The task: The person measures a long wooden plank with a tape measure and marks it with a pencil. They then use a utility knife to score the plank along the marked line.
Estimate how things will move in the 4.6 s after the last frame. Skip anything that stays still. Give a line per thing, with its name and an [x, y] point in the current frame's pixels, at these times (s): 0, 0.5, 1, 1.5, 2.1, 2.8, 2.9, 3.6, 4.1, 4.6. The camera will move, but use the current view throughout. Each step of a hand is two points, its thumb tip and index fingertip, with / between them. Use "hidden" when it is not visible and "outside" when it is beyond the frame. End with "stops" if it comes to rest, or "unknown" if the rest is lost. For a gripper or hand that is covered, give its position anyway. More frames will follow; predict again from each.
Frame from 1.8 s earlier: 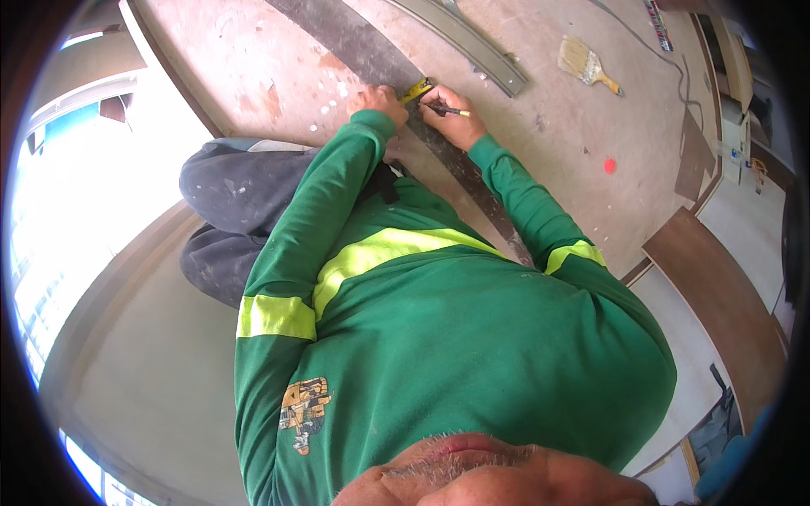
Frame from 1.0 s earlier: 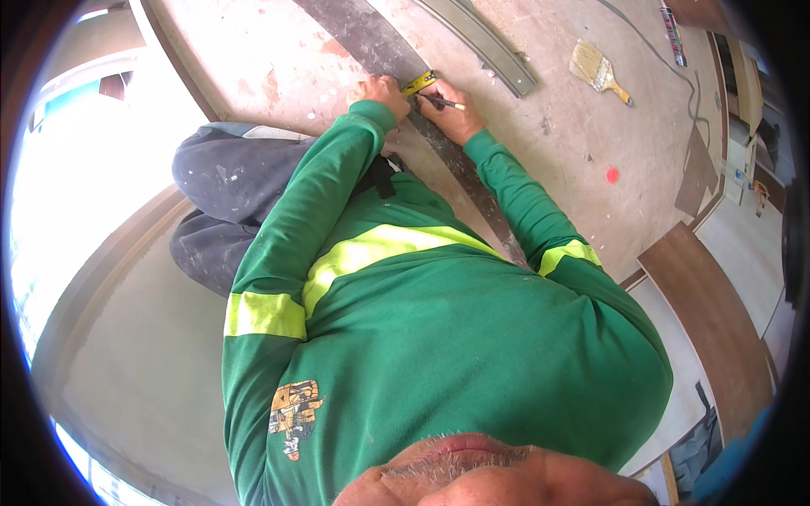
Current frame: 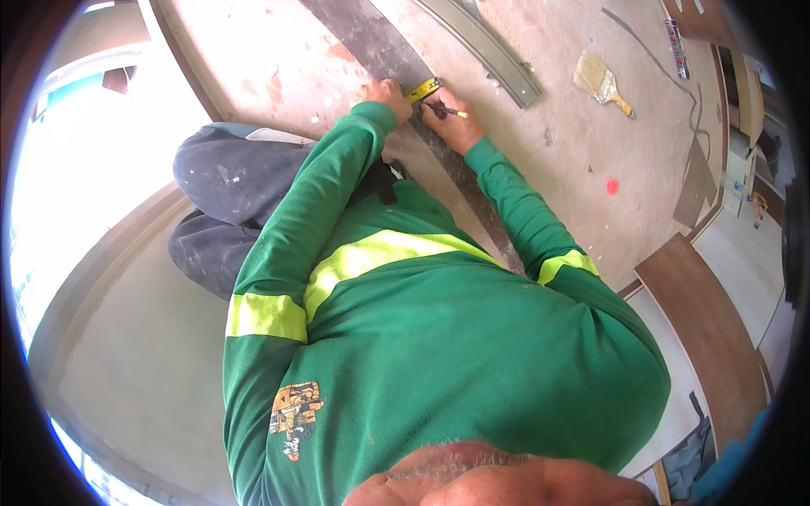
red tape measure: [413, 95] [411, 95] [412, 95] [374, 114] [272, 103] [262, 83] stops
black pencil: [447, 111] [445, 109] [448, 110] [484, 100] [485, 81] [437, 177] [439, 182] [428, 141] [414, 135] [418, 134]
long metal straightedge: [482, 46] [482, 46] [482, 46] [482, 46] [418, 5] [299, 23] [289, 17] outside outside outside
left hand: [399, 103]/[391, 97] [399, 104]/[390, 97] [403, 101]/[393, 96] [404, 96]/[391, 95] [279, 69]/[263, 68] [312, 33]/[305, 30] [301, 26]/[295, 23] outside outside outside
right hand: [424, 109]/[431, 102] [422, 109]/[427, 100] [423, 110]/[430, 103] [452, 83]/[462, 66] [471, 67]/[496, 39] [422, 168]/[443, 128] [423, 179]/[442, 136] [415, 137]/[427, 96] [403, 126]/[417, 92] [410, 124]/[418, 98]

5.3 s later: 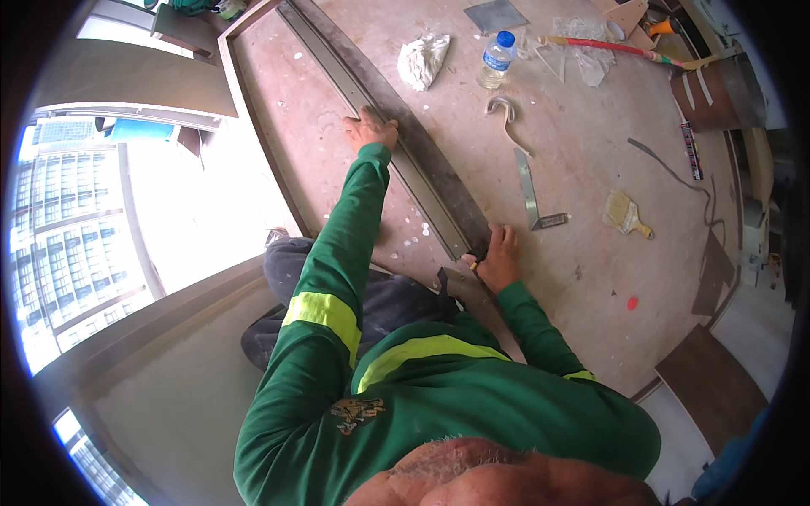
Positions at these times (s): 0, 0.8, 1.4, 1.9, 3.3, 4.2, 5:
black pencil: [478, 259] [462, 271] [464, 267] [464, 269] [488, 272] [484, 272] [492, 268]
long metal straightedge: [377, 126] [377, 129] [380, 132] [385, 147] stops
left hand: [394, 124]/[364, 110] [391, 123]/[345, 118] [389, 124]/[344, 118] [379, 132]/[347, 116] [433, 251]/[416, 223] [437, 250]/[436, 248] [436, 239]/[416, 201]
right hand: [468, 255]/[494, 224] [453, 265]/[469, 239] [452, 262]/[469, 237] [452, 265]/[472, 239] [483, 256]/[491, 244] [481, 257]/[485, 246] [488, 250]/[491, 240]

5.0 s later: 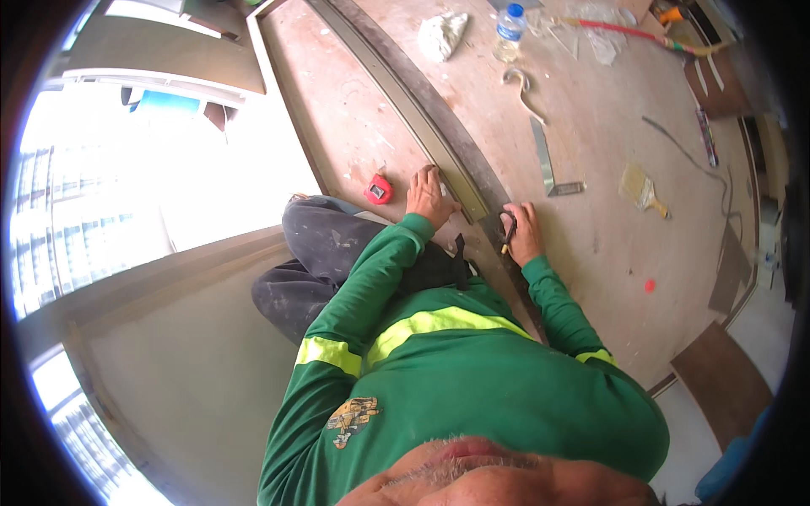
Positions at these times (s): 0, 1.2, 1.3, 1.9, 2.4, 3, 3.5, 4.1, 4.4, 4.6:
black pencil: [509, 235] [510, 225] [511, 225] [510, 224] [511, 223] [517, 179] [523, 154] hidden hidden hidden
left hand: [454, 204]/[436, 165] [457, 207]/[427, 157] [457, 207]/[427, 157] [459, 208]/[428, 157] [460, 209]/[428, 157] [427, 136]/[394, 93] [429, 139]/[393, 99] [433, 144]/[399, 98] [437, 149]/[406, 111] [436, 148]/[406, 110]
right hand: [505, 216]/[508, 207] [495, 208]/[503, 200] [495, 208]/[503, 200] [495, 208]/[503, 199] [497, 207]/[504, 199] [504, 163]/[510, 156] [530, 139]/[523, 125] [502, 136]/[507, 115] [506, 146]/[514, 126] [503, 145]/[512, 124]

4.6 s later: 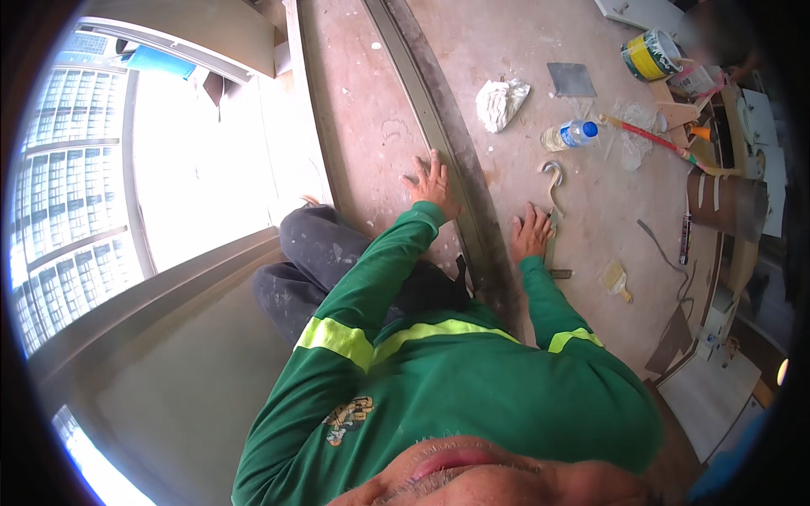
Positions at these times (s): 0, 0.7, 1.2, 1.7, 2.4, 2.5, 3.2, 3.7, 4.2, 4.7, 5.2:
red tape measure: [405, 247] [405, 247] [420, 231] [588, 227] [585, 227] [585, 227] [585, 227] [585, 227] [585, 227] hidden hidden
gray utility knife: hidden hidden hidden [464, 289] [464, 289] [464, 289] [511, 343] [493, 263] [507, 213] [421, 36] hidden
left hand: [459, 210]/[440, 162] [428, 150]/[424, 129] [284, 188]/[274, 161] [239, 243]/[240, 238] [240, 263]/[244, 262] [245, 267]/[248, 266] [249, 231]/[250, 219] [425, 150]/[402, 104] [421, 105]/[402, 51] [416, 106]/[398, 52] [424, 103]/[405, 46]
right hand: [518, 219]/[531, 202] [405, 241]/[391, 219] [418, 245]/[420, 221] [582, 240]/[596, 230] [541, 328]/[539, 320] [504, 344]/[503, 335] [517, 344]/[513, 338] [498, 247]/[496, 249] [512, 182]/[496, 186] [405, 20]/[414, 15] outside

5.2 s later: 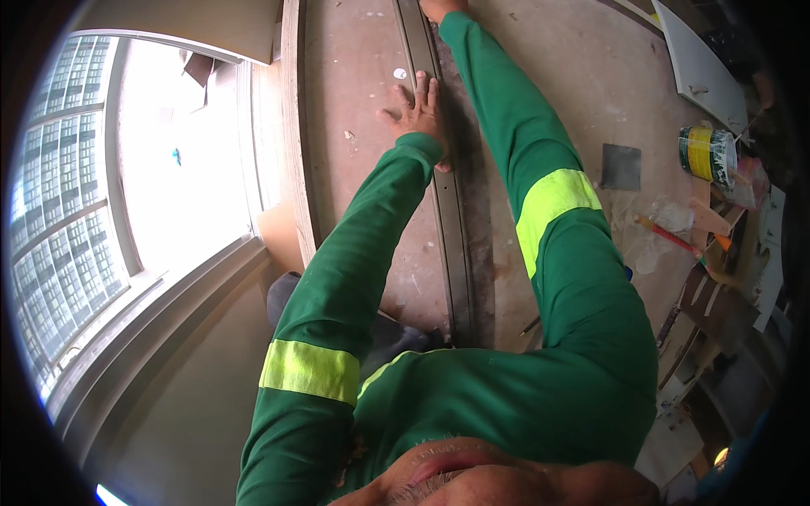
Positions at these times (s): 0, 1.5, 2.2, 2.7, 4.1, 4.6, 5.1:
left hand: [443, 164]/[435, 80] [438, 165]/[429, 82] [429, 168]/[416, 85] unknown
right hand: outside outside outside outside [434, 24]/[442, 7] [436, 57]/[448, 39] [441, 79]/[453, 73]

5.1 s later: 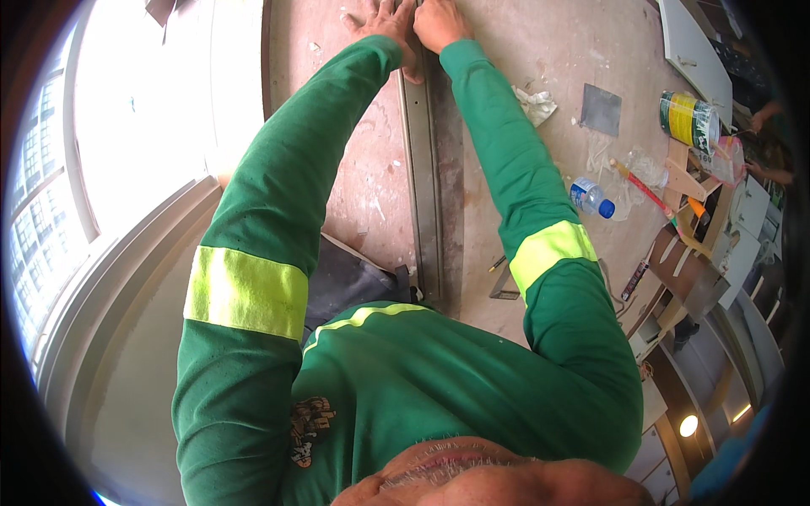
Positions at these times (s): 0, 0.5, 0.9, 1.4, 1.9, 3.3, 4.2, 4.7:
gray utility knife: [421, 5] [432, 34] [434, 70] [440, 127] [450, 119] hidden hidden hidden
left hand: [414, 73]/outside [417, 71]/outside [412, 74]/outside [412, 74]/outside [423, 119]/[413, 56] [416, 138]/[412, 62] [415, 136]/[413, 61] unknown
right hand: outside [420, 53]/[441, 43] [427, 90]/[443, 84] [427, 136]/[444, 135] [437, 124]/[456, 121] outside outside outside

